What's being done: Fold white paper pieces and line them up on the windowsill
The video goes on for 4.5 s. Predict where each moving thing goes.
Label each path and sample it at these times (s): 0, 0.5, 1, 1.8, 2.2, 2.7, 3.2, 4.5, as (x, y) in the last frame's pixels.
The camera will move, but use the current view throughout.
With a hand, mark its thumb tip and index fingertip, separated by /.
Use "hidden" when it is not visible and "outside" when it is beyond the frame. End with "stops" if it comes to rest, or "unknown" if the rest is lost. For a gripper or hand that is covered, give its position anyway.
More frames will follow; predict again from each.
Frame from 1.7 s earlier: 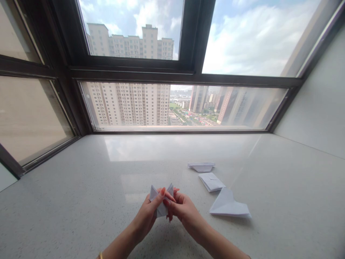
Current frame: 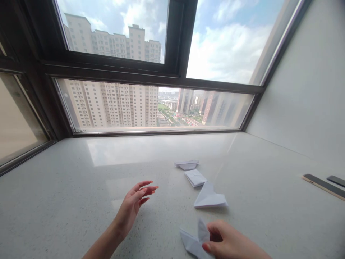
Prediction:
white origami butterfly: (199, 244) (224, 230) stops
left hand: (147, 189)/(151, 183) (148, 191)/(152, 185) (144, 190)/(148, 183) (145, 190)/(149, 184) (145, 190)/(150, 187) (141, 196)/(145, 186) (143, 200)/(146, 187) (143, 200)/(146, 188)
right hand: (205, 251)/(211, 256) (229, 235)/(233, 238) (231, 233)/(238, 230) (231, 225)/(240, 224) (195, 207)/(200, 211) (146, 226)/(148, 197) unknown

